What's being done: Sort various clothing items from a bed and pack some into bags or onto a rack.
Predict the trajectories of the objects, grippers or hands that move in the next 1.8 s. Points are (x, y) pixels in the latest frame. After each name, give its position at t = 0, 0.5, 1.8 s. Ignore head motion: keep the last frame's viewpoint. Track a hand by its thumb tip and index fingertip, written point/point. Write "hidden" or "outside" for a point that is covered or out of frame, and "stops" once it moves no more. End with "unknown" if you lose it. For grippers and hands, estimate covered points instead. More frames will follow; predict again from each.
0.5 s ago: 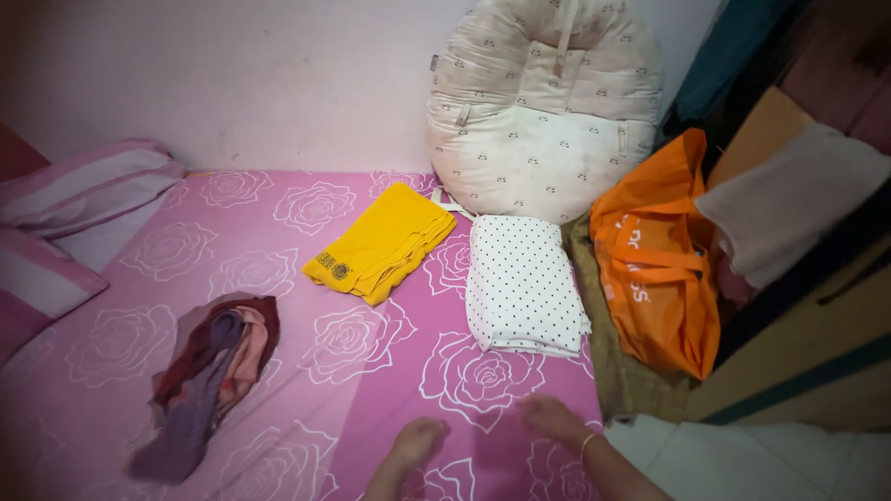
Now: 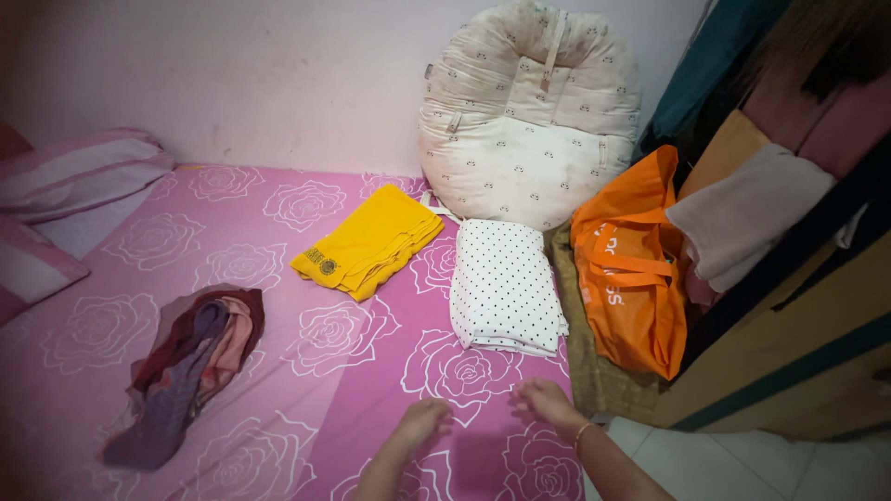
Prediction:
folded yellow shirt: (368, 242) (368, 242) (357, 204)
left hand: (449, 408)/(455, 412) (431, 396)/(439, 405) (314, 310)/(328, 322)
right hand: (519, 389)/(511, 393) (473, 368)/(470, 378) (394, 263)/(393, 270)

